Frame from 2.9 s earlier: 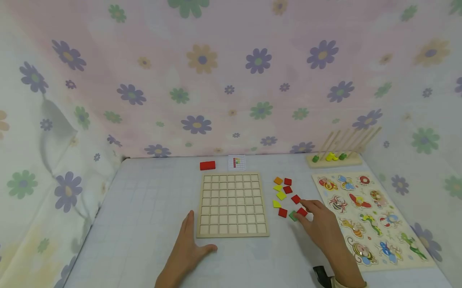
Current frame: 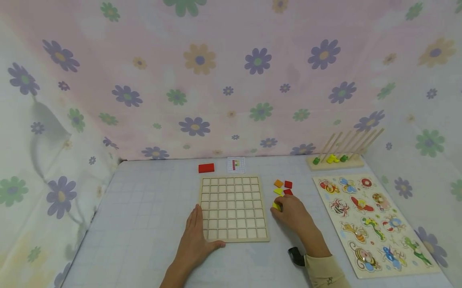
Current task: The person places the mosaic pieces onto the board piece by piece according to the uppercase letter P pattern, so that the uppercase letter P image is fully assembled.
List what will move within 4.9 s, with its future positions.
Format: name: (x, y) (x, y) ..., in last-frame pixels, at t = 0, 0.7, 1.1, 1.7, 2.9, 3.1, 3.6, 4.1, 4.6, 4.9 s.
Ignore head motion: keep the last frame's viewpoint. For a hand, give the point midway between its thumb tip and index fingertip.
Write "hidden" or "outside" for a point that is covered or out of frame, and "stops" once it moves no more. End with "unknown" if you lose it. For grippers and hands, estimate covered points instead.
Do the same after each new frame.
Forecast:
yellow square mosaic tile: (276, 206) (273, 205) (265, 198) (248, 190) (238, 188) stops
right hand: (278, 209) (274, 206) (266, 201) (249, 192) (240, 191) stops

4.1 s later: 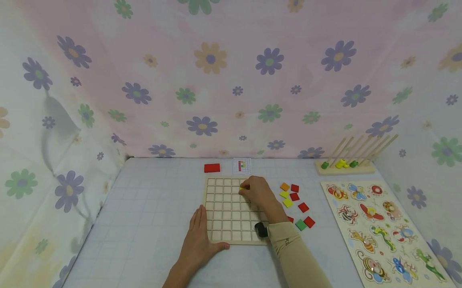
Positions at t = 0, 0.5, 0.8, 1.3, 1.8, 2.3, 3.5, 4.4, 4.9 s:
orange square mosaic tile: (284, 186) (284, 186) (284, 186) (284, 186) (284, 186) (284, 186) (284, 186) (276, 185) (262, 185)
right hand: (243, 191) (243, 190) (244, 190) (258, 185) (281, 186) (294, 188) (290, 189) (281, 187) (265, 187)

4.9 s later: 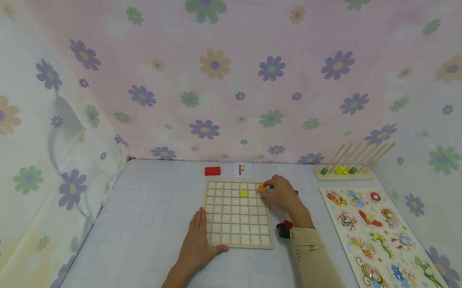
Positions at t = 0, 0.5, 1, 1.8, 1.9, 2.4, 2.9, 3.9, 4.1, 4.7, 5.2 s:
orange square mosaic tile: (262, 189) (248, 190) (238, 192) stops
right hand: (265, 191) (252, 193) (243, 194) (240, 195) (240, 195) (239, 194) (238, 194) (251, 189) (259, 189) (290, 196) (300, 203)

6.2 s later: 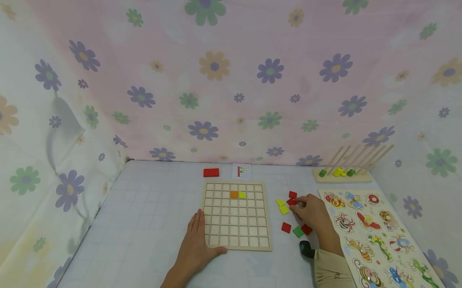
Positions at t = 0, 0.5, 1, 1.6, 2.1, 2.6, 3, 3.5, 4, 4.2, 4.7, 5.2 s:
red square mosaic tile: (292, 202) (292, 202) (291, 200) (284, 197) (270, 196) (249, 194) (238, 194) (229, 194) (226, 194) stops
right hand: (296, 206) (298, 206) (296, 204) (290, 201) (276, 200) (255, 197) (243, 198) (234, 196) (231, 197) stops

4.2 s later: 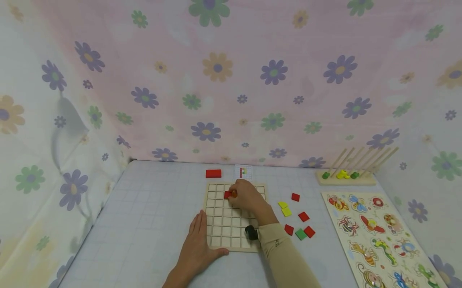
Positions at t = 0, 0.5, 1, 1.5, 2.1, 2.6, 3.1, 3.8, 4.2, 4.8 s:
right hand: (232, 197) (233, 197) (231, 198) (230, 199) (229, 199) (239, 192) (267, 190) (301, 198) stops

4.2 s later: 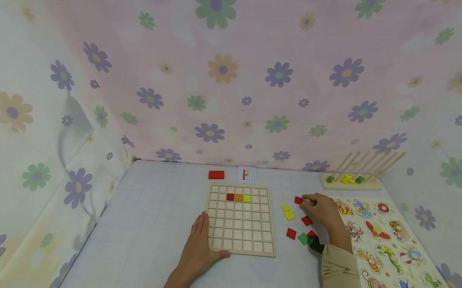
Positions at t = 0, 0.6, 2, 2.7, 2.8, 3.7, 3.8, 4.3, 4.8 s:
red square mosaic tile: (299, 200) (299, 200) (295, 196) (284, 195) (282, 196) (259, 198) (255, 199) (238, 202) (229, 204)
right hand: (306, 203) (305, 204) (301, 202) (290, 200) (288, 200) (265, 203) (261, 203) (244, 204) (236, 206)

